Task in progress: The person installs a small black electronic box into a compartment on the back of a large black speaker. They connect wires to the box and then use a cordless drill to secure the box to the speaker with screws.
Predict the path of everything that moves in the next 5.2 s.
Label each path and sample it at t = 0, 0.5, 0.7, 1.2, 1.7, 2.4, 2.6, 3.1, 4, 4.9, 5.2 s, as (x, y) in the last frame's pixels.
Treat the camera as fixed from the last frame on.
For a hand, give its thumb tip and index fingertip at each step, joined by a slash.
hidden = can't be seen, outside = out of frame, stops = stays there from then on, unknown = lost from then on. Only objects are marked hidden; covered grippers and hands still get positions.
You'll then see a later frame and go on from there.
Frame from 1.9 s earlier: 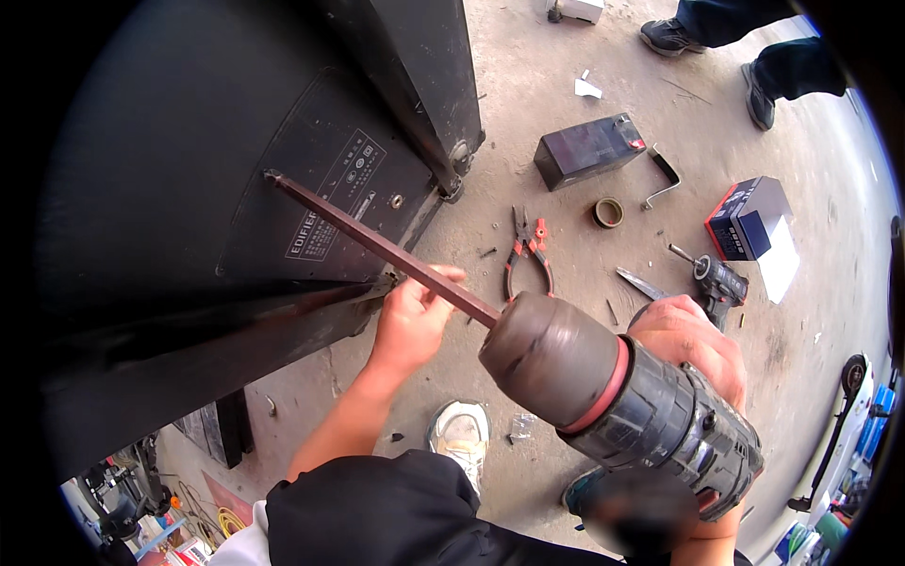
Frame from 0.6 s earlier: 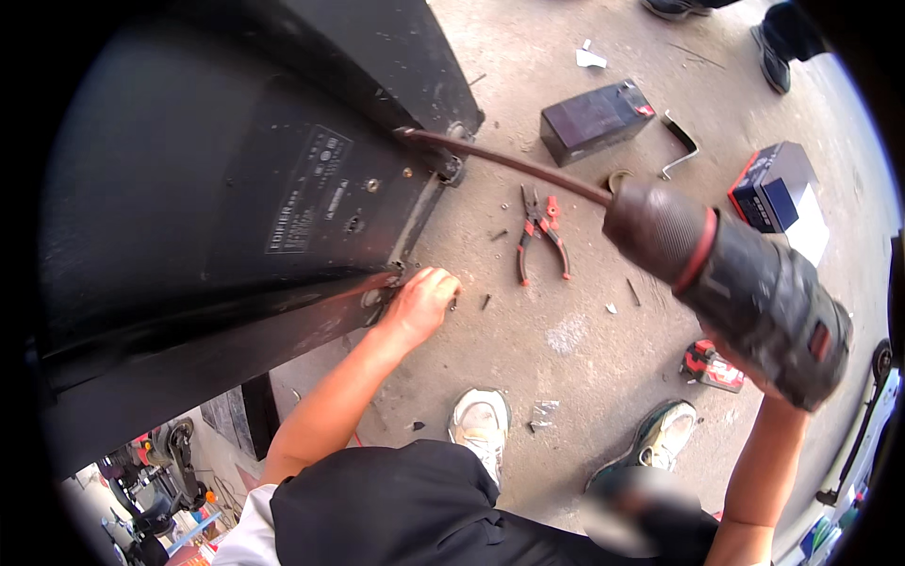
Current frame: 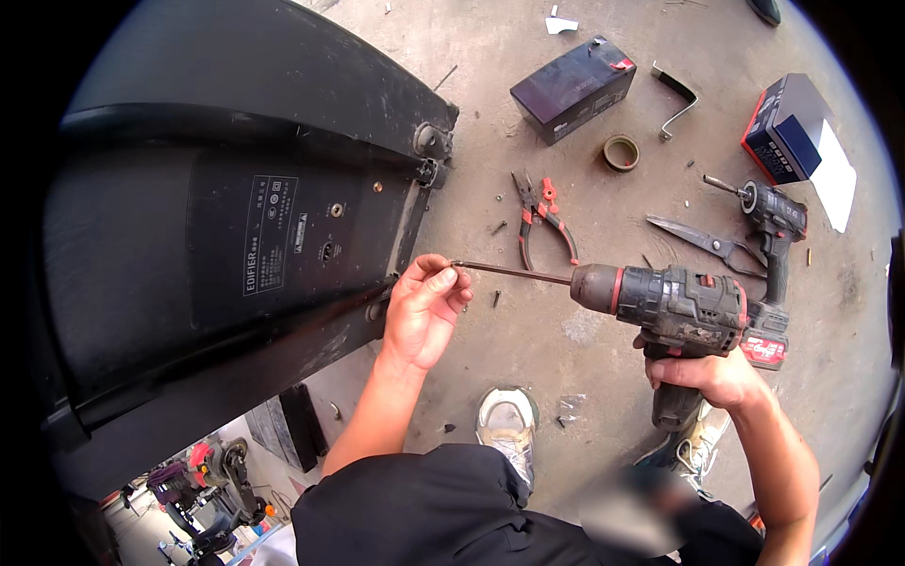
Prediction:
cordless drill with long bit: (665, 304) (654, 309) (659, 311) (631, 299) (592, 296) (591, 306) (592, 330) (602, 311) (597, 312) (593, 314) (586, 318)
small black screw: (450, 263) (437, 266) (442, 269) (381, 226) (350, 235) (346, 231) (347, 230) (354, 228) stops
small black screw: hidden hidden hidden hidden hidden hidden hidden (434, 322) (416, 282) (417, 268) (412, 265)
left hand: (445, 270)/(448, 255) (430, 268)/(435, 259) (436, 270)/(442, 263) (329, 255)/(398, 225) (326, 261)/(374, 210) (326, 261)/(358, 210) (325, 262)/(362, 211) (444, 327)/(437, 312) (415, 285)/(431, 282) (411, 270)/(422, 261) (405, 270)/(416, 260)
right hand: (656, 375)/(646, 340) (644, 375)/(633, 344) (650, 375)/(638, 344) (617, 373)/(600, 332) (579, 370)/(562, 332) (564, 377)/(554, 336) (574, 389)/(568, 360) (581, 372)/(576, 345) (574, 367)/(575, 340) (573, 369)/(569, 338) (573, 369)/(567, 334)

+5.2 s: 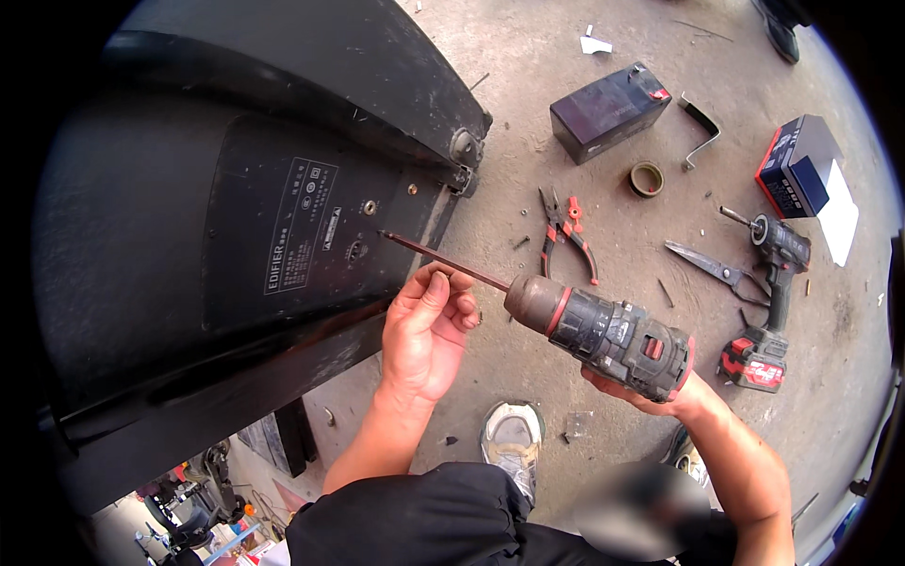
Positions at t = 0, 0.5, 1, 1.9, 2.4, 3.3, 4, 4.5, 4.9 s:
cordless drill with long bit: (608, 337) (602, 343) (602, 332) (686, 379) (655, 445) (740, 412) (750, 345) (753, 331) (763, 312)
small black screw: (443, 273) (432, 267) (427, 262) (290, 249) (281, 252) (326, 239) (267, 133) (286, 123) (302, 110)
left hand: (436, 277)/(446, 267) (419, 273)/(432, 259) (415, 266)/(430, 255) (286, 258)/(297, 226) (276, 267)/(284, 232) (311, 239)/(318, 218) (265, 150)/(279, 109) (273, 147)/(320, 103) (472, 321)/(484, 321)
right hand: (591, 386)/(589, 352) (591, 386)/(587, 351) (594, 384)/(591, 345) (631, 395)/(629, 357) (634, 396)/(655, 364) (693, 410)/(707, 377) (656, 418)/(662, 368) (651, 408)/(651, 363) (666, 374)/(673, 336)

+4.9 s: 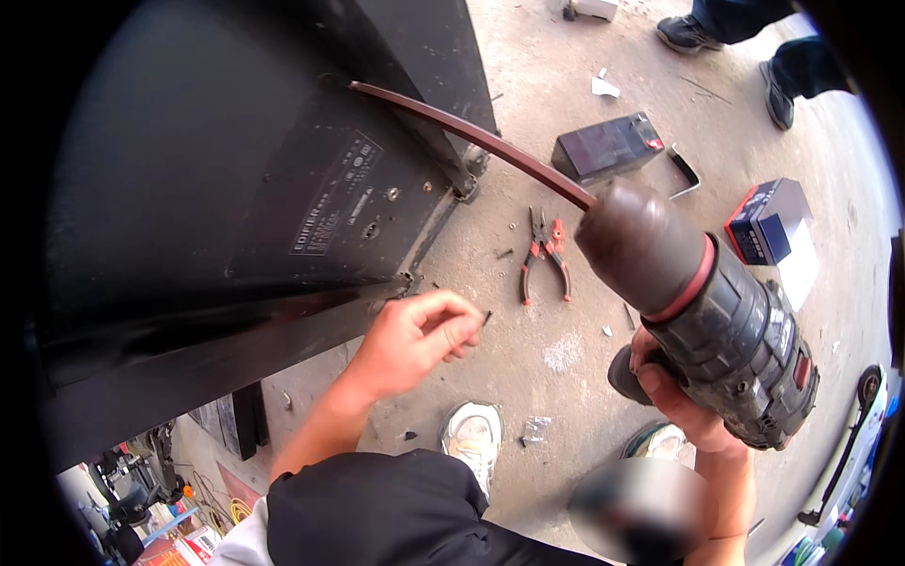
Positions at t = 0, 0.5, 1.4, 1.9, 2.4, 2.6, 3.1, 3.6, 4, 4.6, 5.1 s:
cordless drill with long bit: (721, 333) (729, 340) (702, 344) (690, 334) (694, 321) (704, 317) (704, 323) (649, 337) (652, 341) (591, 360) (563, 377)
small black screw: (346, 85) (332, 75) (364, 103) (355, 109) (332, 84) (332, 78) hidden hidden hidden hidden hidden
small black screw: hidden (461, 309) (489, 314) (482, 315) (409, 316) (412, 313) (424, 306) (438, 296) (448, 280) (380, 270) (364, 270)
left hand: (461, 316)/(469, 318) (460, 318)/(453, 309) (481, 321)/(485, 317) (475, 316)/(478, 312) (408, 334)/(405, 327) (403, 341)/(399, 334) (395, 342)/(392, 333) (431, 288)/(437, 277) (444, 279)/(451, 273) (383, 282)/(392, 261) (373, 288)/(390, 270)
right hand: (634, 378)/(642, 346) (659, 367)/(667, 330) (653, 344)/(661, 304) (653, 340)/(665, 302) (660, 319)/(660, 276) (671, 323)/(673, 278) (676, 337)/(680, 291) (636, 388)/(632, 355) (634, 389)/(632, 361) (569, 407)/(566, 382) (531, 426)/(528, 393)

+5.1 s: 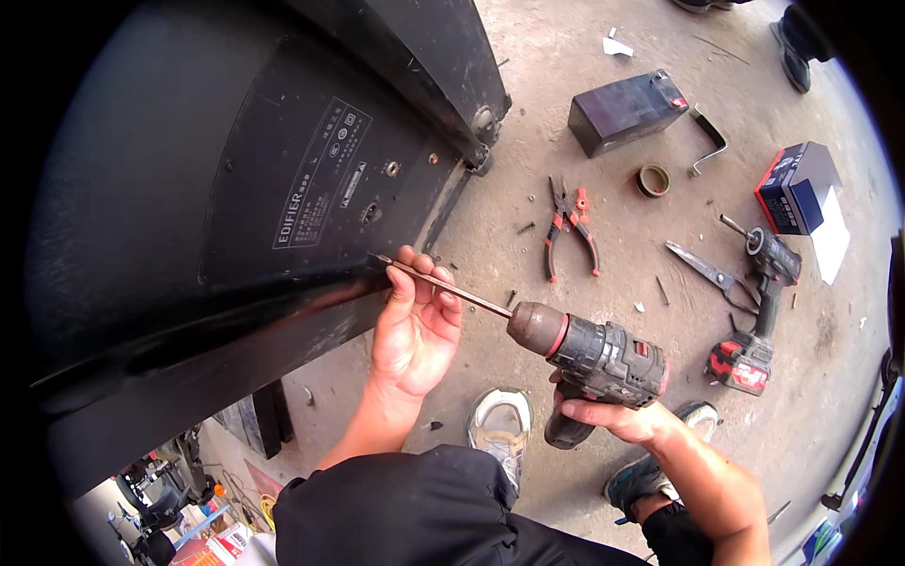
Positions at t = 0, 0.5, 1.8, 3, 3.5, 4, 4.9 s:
cordless drill with long bit: (597, 361) (573, 389) (589, 379) (579, 382) (575, 383) (633, 390) (664, 354)
small black screw: hidden (449, 267) (497, 349) (475, 319) (473, 318) (425, 284) (430, 274)
left hand: (387, 275)/(404, 254) (449, 290)/(446, 267) (495, 350)/(499, 344) (468, 318)/(473, 310) (466, 319)/(473, 307) (424, 278)/(433, 269) (415, 274)/(428, 268)
right hand: (564, 415)/(560, 379) (579, 432)/(566, 380) (582, 415)/(574, 370) (570, 406)/(570, 376) (572, 402)/(567, 363) (630, 408)/(621, 358) (639, 411)/(634, 371)

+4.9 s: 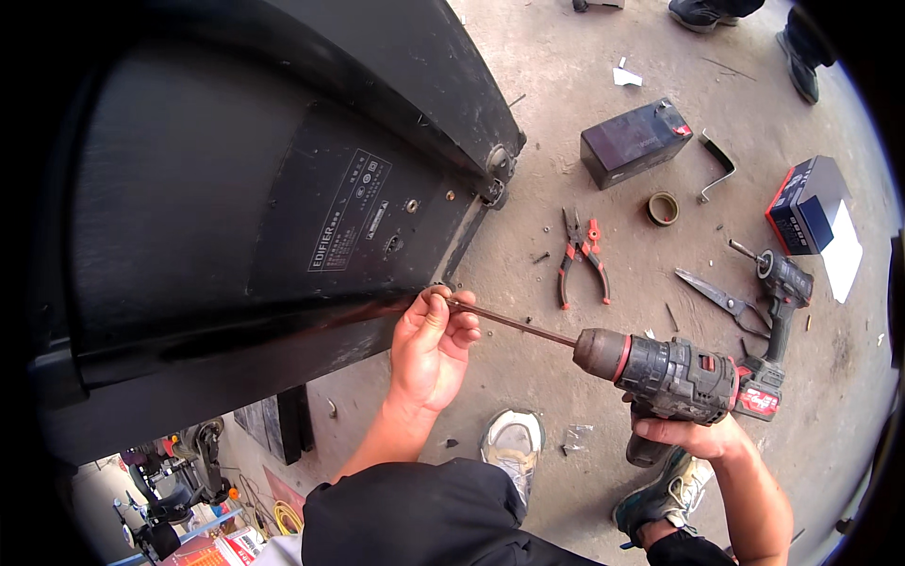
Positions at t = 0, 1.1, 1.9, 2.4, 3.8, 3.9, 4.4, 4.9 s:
cordless drill with long bit: (667, 378) (627, 441) (675, 429) (701, 417) (738, 362) (734, 365) (622, 452) (621, 450)
small black screw: (445, 299) (296, 282) (349, 279) (401, 274) (467, 334) (466, 332) (352, 293) (353, 288)
left hand: (432, 298)/(444, 293) (289, 317)/(303, 296) (320, 294)/(352, 224) (390, 283)/(393, 259) (459, 345)/(455, 330) (452, 344)/(452, 327) (350, 318)/(363, 288) (362, 314)/(372, 285)
right hand: (640, 432)/(638, 394) (563, 485)/(568, 467) (608, 478)/(609, 448) (641, 467)/(642, 435) (717, 447)/(701, 397) (712, 446)/(692, 401) (597, 484)/(595, 444) (596, 470)/(592, 435)

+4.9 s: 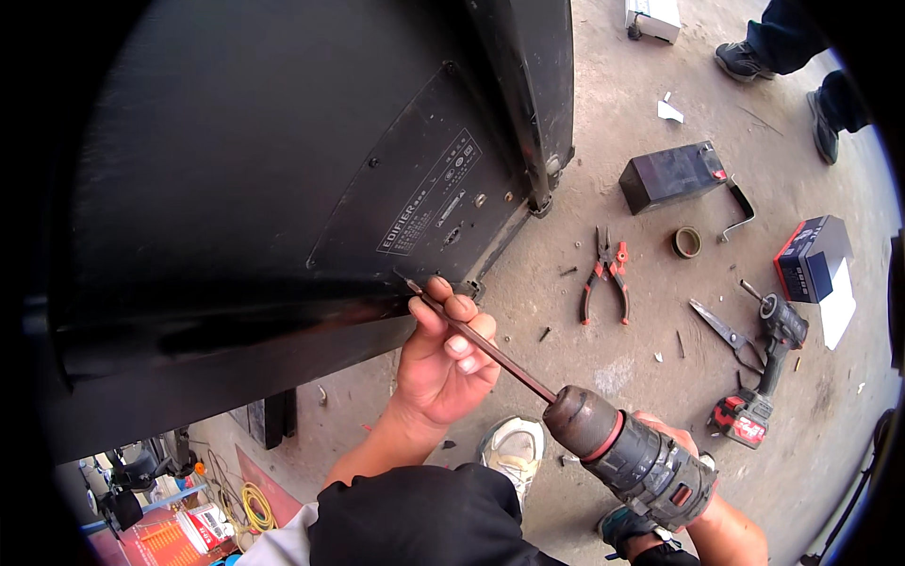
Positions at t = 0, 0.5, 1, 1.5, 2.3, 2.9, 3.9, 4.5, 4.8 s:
cordless drill with long bit: (636, 463) (628, 465) (631, 456) (624, 454) (582, 457) (604, 446) (592, 458) (620, 461) (698, 384)
small black screw: (400, 275) (393, 275) (367, 255) (362, 258) (326, 263) (359, 275) (364, 272) (368, 269) hidden
small black screw: hidden hidden (510, 315) (510, 315) (555, 325) hidden (537, 330) (582, 363) (634, 342)
left hand: (413, 304)/(435, 276) (406, 304)/(430, 277) (486, 368)/(479, 363) (484, 336)/(475, 302) (485, 327)/(490, 313) (482, 332)/(486, 318) (491, 338)/(497, 319) (526, 364)/(532, 358) (534, 346)/(550, 331)
right hand: (610, 480)/(611, 447) (604, 480)/(604, 445) (625, 458)/(625, 413) (623, 457)/(621, 414) (608, 461)/(607, 408) (616, 445)/(616, 404) (620, 446)/(620, 403) (651, 437)/(651, 392) (692, 419)/(703, 374)

